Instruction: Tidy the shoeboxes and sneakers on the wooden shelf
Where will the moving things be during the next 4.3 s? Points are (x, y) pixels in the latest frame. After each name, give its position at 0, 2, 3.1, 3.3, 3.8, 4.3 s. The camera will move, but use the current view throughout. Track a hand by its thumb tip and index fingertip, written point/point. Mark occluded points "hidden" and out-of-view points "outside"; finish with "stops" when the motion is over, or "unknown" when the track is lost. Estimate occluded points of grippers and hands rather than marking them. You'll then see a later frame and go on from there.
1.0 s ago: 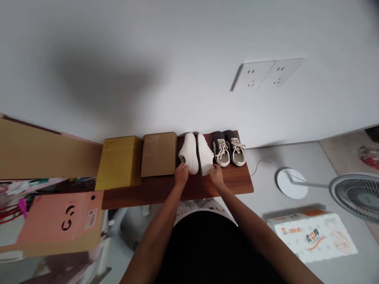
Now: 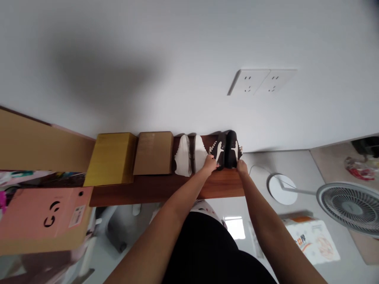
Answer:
yellow shoebox: (110, 159) (114, 161) (97, 166) (96, 166) (91, 164) (109, 161)
black sneaker with cream laces: (218, 150) (201, 156) stops
black sneaker with cream laces: (233, 148) (211, 154) stops
left hand: (217, 160)/(216, 157) (100, 162)/(105, 162) (75, 177)/(91, 172) (78, 178)/(90, 174) (92, 176)/(93, 165) (103, 170)/(114, 171)
right hand: (237, 160)/(234, 162) (122, 166)/(140, 160) (108, 171)/(119, 168) (109, 172)/(125, 165) (94, 175)/(111, 166) (107, 174)/(122, 161)

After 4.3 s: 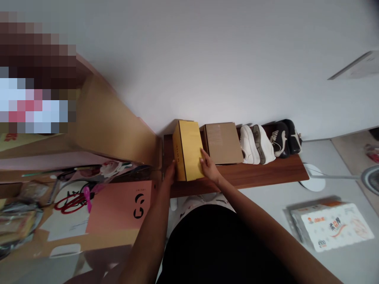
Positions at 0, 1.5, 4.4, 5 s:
left hand: (176, 160)/(180, 162) (171, 162)/(166, 159) (215, 157)/(210, 156) (212, 154)/(204, 151)

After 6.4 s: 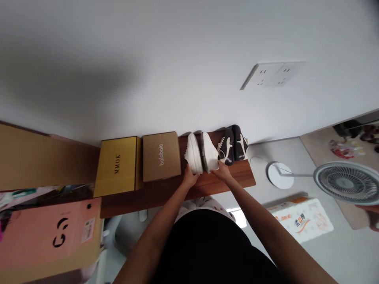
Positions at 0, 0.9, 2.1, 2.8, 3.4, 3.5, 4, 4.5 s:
yellow shoebox: (118, 166) (118, 166) (118, 166) (118, 166) (118, 166) (118, 166) (118, 166) (99, 169)
brown cardboard shoebox: (161, 156) (161, 156) (161, 156) (161, 156) (161, 156) (161, 156) (163, 156) (164, 164)
right hand: (211, 170)/(214, 163) (206, 168)/(206, 164) (238, 160)/(241, 158) (236, 159)/(237, 157) (227, 166)/(226, 161) (224, 168)/(223, 164) (177, 178)/(172, 180) (155, 188)/(175, 182)

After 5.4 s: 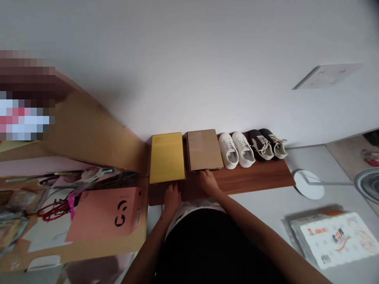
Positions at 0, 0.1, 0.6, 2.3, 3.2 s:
left hand: (178, 193)/(177, 184) (188, 193)/(189, 185) (239, 161)/(239, 161) (261, 155)/(259, 151) (240, 164)/(226, 153)
right hand: (202, 180)/(199, 174) (210, 182)/(209, 172) (243, 159)/(241, 160) (281, 150)/(278, 156) (269, 157)/(267, 155)

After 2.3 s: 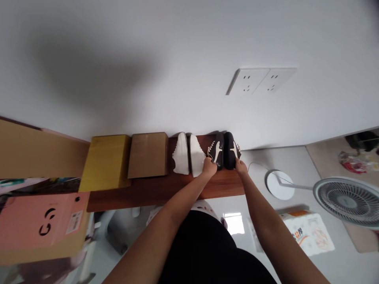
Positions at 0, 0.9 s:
left hand: (212, 163)/(212, 159) (186, 173)/(175, 160)
right hand: (236, 159)/(234, 164) (212, 169)/(215, 165)

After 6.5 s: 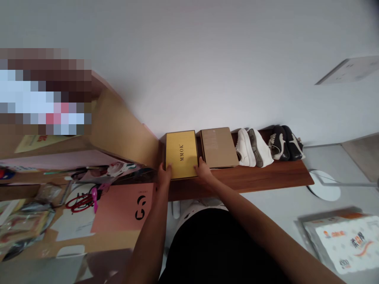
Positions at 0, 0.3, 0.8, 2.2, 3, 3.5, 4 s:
left hand: (170, 165)/(164, 162) (200, 159)/(196, 155) (206, 150)/(206, 152) (210, 158)/(207, 156) (211, 161)/(204, 158) (209, 160)/(202, 158) (210, 158)/(203, 155)
right hand: (194, 166)/(198, 157) (227, 157)/(228, 151) (228, 151)/(230, 149) (230, 157)/(226, 152) (237, 158)/(235, 153) (231, 156)/(230, 154) unknown

